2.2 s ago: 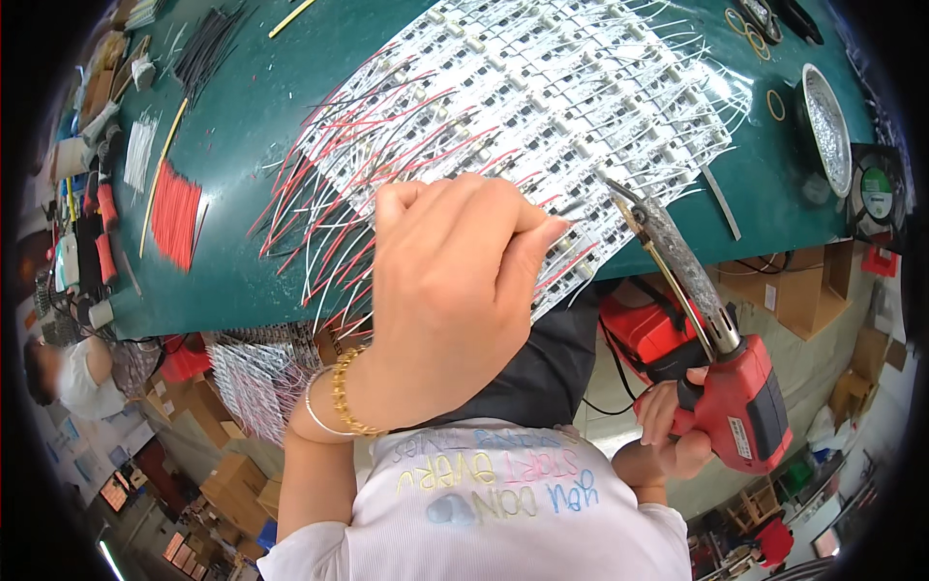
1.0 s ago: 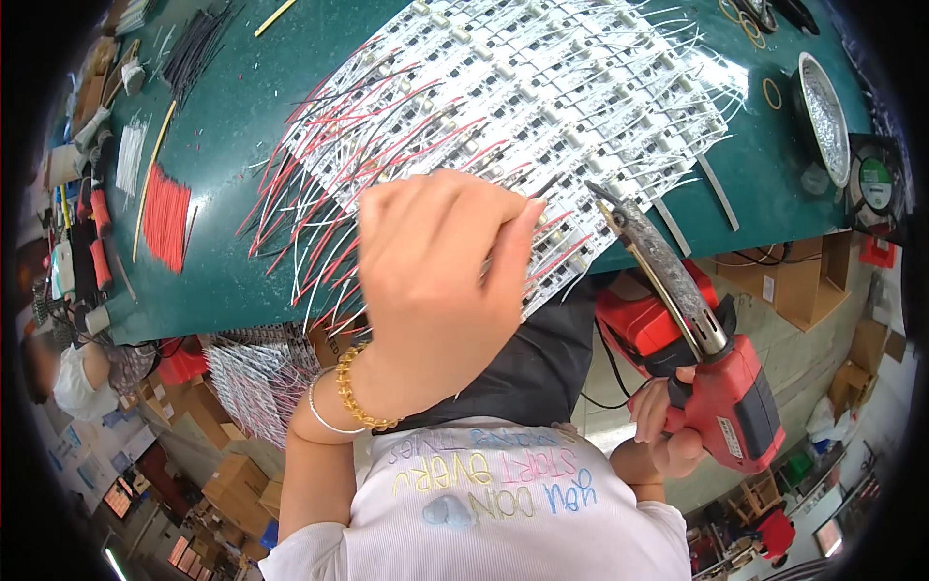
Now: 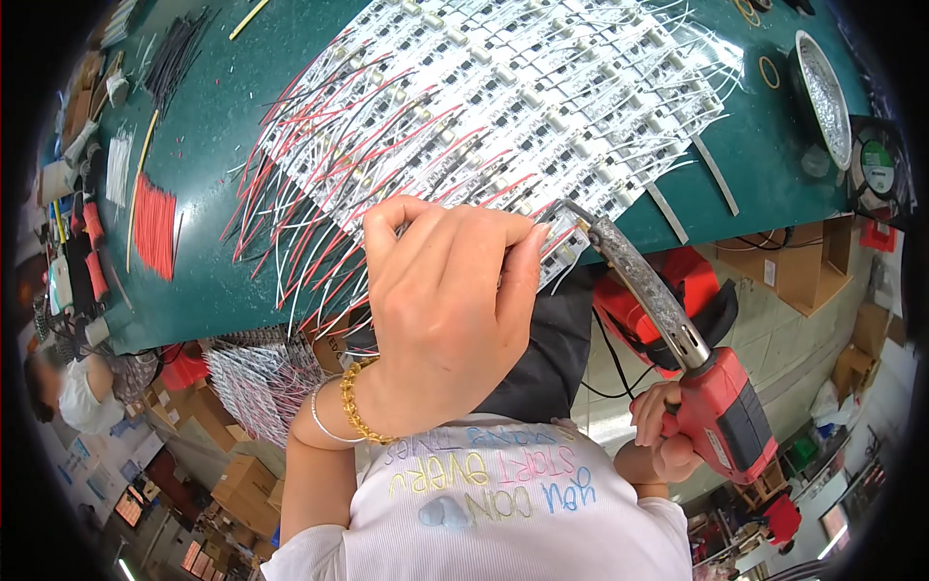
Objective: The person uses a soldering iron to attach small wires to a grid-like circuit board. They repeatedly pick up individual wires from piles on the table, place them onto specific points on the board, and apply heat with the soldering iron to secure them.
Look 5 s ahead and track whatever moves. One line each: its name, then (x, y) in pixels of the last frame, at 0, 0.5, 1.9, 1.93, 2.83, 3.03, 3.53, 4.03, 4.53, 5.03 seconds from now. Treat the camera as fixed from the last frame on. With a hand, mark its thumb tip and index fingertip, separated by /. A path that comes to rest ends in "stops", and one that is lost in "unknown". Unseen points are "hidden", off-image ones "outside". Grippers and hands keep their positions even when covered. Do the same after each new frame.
red soldering gun: (705, 378) (707, 376) (716, 384) (713, 385) (716, 383) (714, 382) (712, 383) (741, 391) (871, 222) hidden
small bunch of black wires: (546, 214) (546, 214) (569, 234) (569, 234) (566, 232) (566, 233) (565, 232) (561, 232) (201, 166) (204, 14)
left hand: (528, 236)/(520, 245) (523, 232)/(526, 240) (548, 246)/(544, 266) (547, 246)/(543, 265) (554, 244)/(547, 265) (554, 243)/(546, 264) (551, 243)/(543, 265) (547, 246)/(539, 263) (191, 181)/(188, 190) (203, 22)/(194, 33)
right hand: (667, 453)/(666, 401) (674, 461)/(671, 384) (689, 479)/(677, 391) (688, 477)/(677, 390) (691, 474)/(661, 414) (690, 468)/(657, 438) (683, 476)/(672, 390) (701, 461)/(705, 368) (846, 259)/(848, 237) (909, 301)/(909, 280)

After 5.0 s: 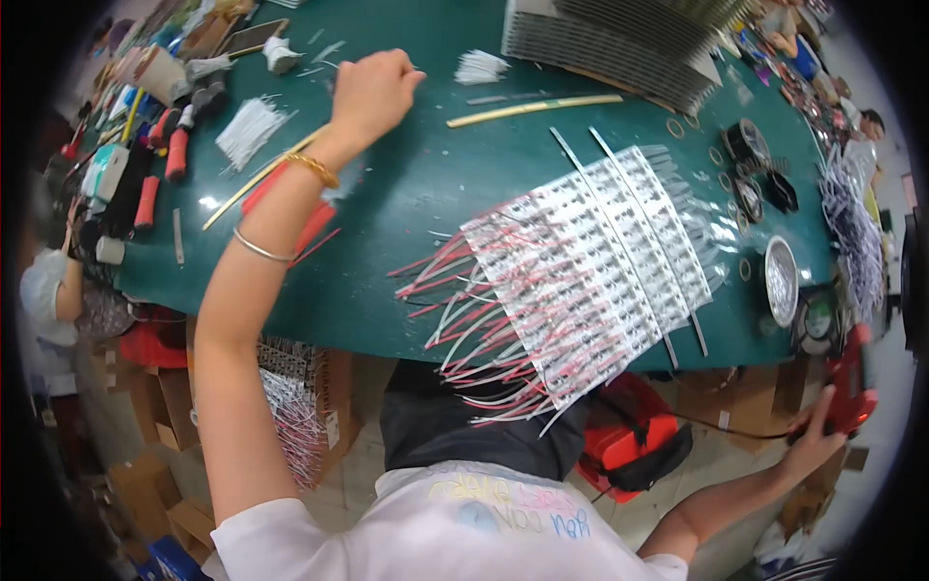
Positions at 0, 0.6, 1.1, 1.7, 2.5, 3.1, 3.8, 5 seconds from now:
red soldering gun: (852, 370) (810, 369) (789, 374) (762, 374) (683, 284) (665, 284) (688, 295) (705, 312)
small bunch of white wires: hidden hidden (263, 123) (426, 163) (539, 209) (538, 211) (513, 215) (531, 228)
left hand: (415, 76)/(400, 78) (264, 132)/(260, 123) (260, 129)/(250, 131) (404, 173)/(398, 170) (538, 214)/(520, 216) (535, 221)/(518, 223) (518, 212)/(508, 212) (542, 228)/(535, 226)
right hand: (830, 394)/(833, 384) (783, 406)/(798, 382) (755, 414)/(769, 386) (731, 424)/(736, 379) (682, 348)/(674, 315) (658, 351)/(666, 318) (689, 354)/(677, 322) (703, 382)/(684, 332)

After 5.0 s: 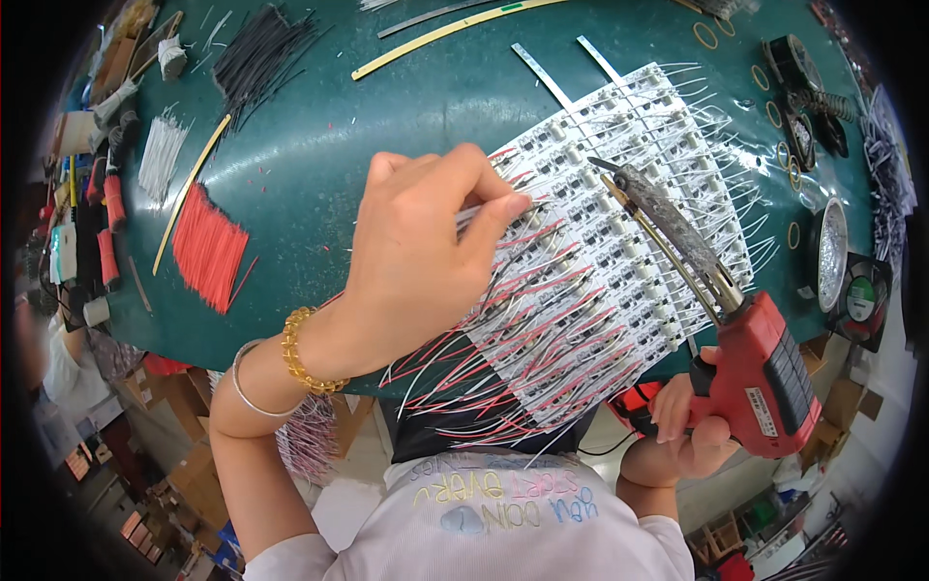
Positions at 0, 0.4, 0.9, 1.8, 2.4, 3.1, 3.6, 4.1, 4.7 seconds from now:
red soldering gun: (743, 322) (721, 313) (710, 307) (735, 344) (722, 336) (708, 338) (707, 336) (723, 344) (722, 375)
small bunch of white wires: (491, 209) (494, 206) (497, 204) (507, 237) (506, 230) (530, 207) (529, 208) (529, 208) (523, 248)
left hand: (508, 206)/(496, 205) (510, 202)/(493, 201) (512, 200)/(498, 201) (527, 231)/(513, 236) (528, 225)/(506, 229) (525, 214)/(511, 229) (527, 214)/(512, 229) (529, 215)/(513, 228) (543, 241)/(523, 253)
right hand: (720, 438)/(712, 333) (712, 429)/(696, 338) (707, 411)/(690, 341) (715, 445)/(704, 356) (710, 435)/(693, 365) (697, 433)/(682, 362) (696, 432)/(680, 362) (702, 441)/(690, 357) (703, 459)/(685, 379)

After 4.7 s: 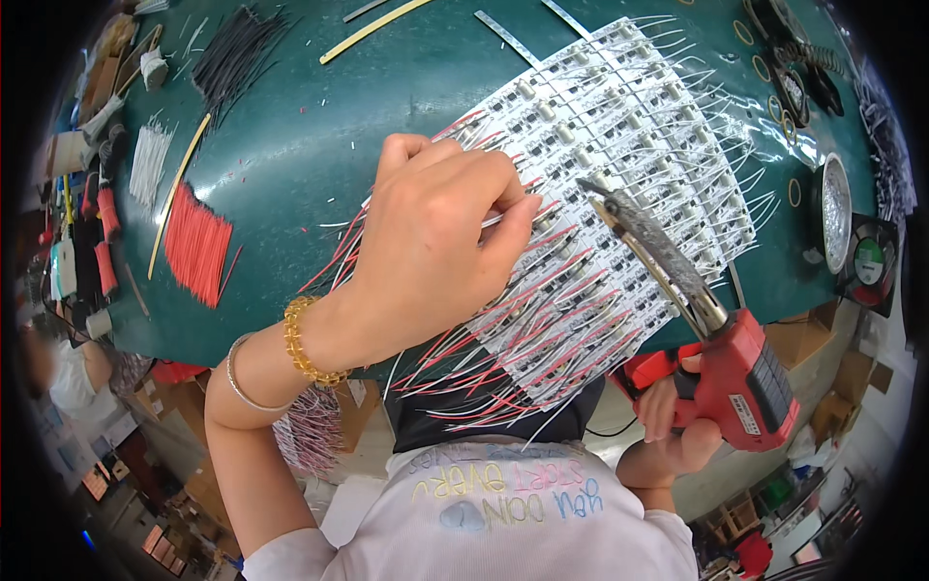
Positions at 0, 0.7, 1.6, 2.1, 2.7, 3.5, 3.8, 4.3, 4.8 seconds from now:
red soldering gun: (729, 341) (706, 346) (710, 359) (700, 360) (697, 360) (708, 358) (713, 357) (731, 365) (715, 384)
small bunch of white wires: (501, 214) (499, 214) (509, 235) (512, 223) (511, 213) (519, 207) (518, 209) (490, 219) (532, 244)
left hand: (522, 205)/(501, 218) (525, 202)/(500, 214) (533, 233)/(508, 238) (537, 229)/(502, 229) (530, 219)/(498, 219) (537, 213)/(501, 215) (534, 214)/(501, 216) (464, 220)/(433, 221) (551, 237)/(523, 242)
right hand: (713, 434)/(690, 348) (667, 430)/(678, 356) (691, 448)/(680, 362) (673, 447)/(669, 368) (663, 439)/(677, 372) unknown

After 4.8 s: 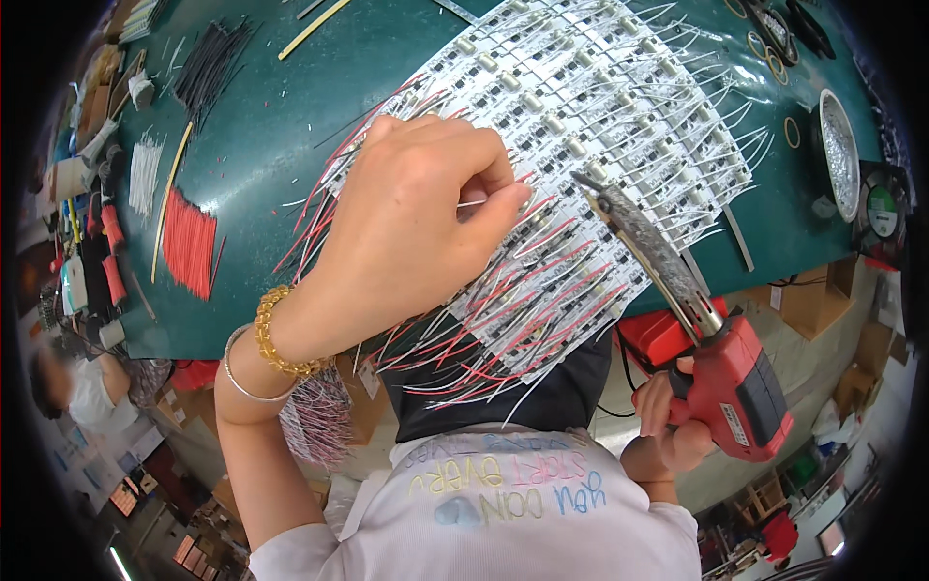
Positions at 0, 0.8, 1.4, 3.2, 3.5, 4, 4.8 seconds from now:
red soldering gun: (723, 346) (711, 343) (720, 335) (755, 355) (739, 369) (712, 353) (719, 354)
small bunch of white wires: (491, 199) (492, 199) (493, 199) (463, 235) (507, 238) (508, 234) (494, 230)
left hand: (510, 190)/(480, 197) (510, 193)/(476, 196) (517, 193)/(487, 196) (461, 214)/(445, 215) (530, 225)/(516, 228) (529, 223)/(514, 220) (513, 212)/(503, 211)
right hand: (704, 445)/(680, 345) (675, 435)/(675, 355) (689, 426)/(684, 333) (720, 449)/(708, 349) (706, 465)/(694, 359) (688, 446)/(672, 378) (690, 449)/(689, 349)

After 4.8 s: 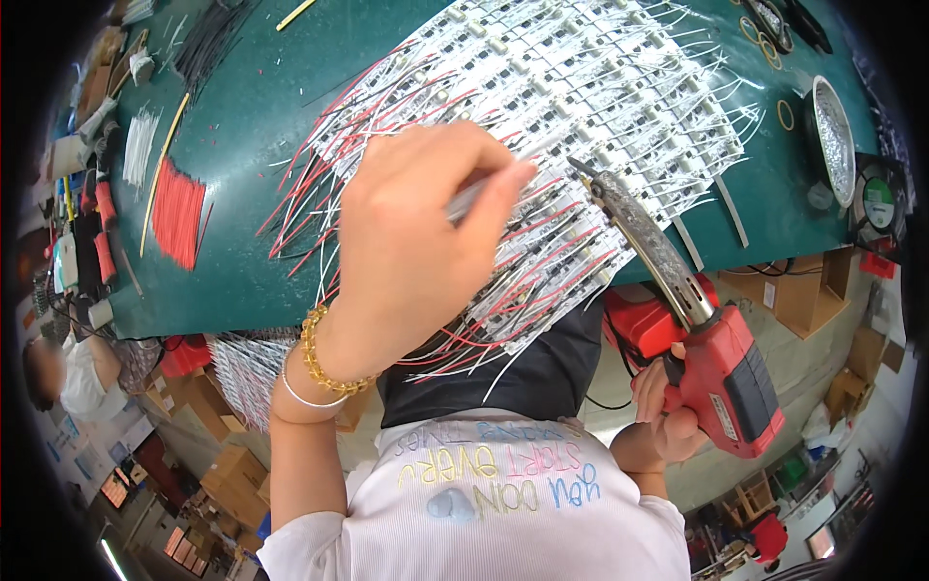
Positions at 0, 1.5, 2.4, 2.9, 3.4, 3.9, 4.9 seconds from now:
red soldering gun: (713, 336) (729, 355) (714, 378) (725, 382) (742, 386) (721, 395) (741, 399)
small bunch of white wires: (479, 192) (509, 221) (528, 243) (531, 242) (384, 254) (553, 261) (605, 244)
left hand: (499, 175)/(488, 173) (534, 201)/(521, 218) (551, 231)/(542, 236) (549, 230)/(544, 232) (439, 239)/(423, 233) (560, 250)/(553, 251) (576, 256)/(578, 259)
right hand: (683, 435)/(681, 331) (703, 452)/(688, 350) (686, 465)/(677, 387) (692, 473)/(686, 370) (709, 469)/(701, 375) (702, 477)/(683, 397) (704, 478)/(700, 387)

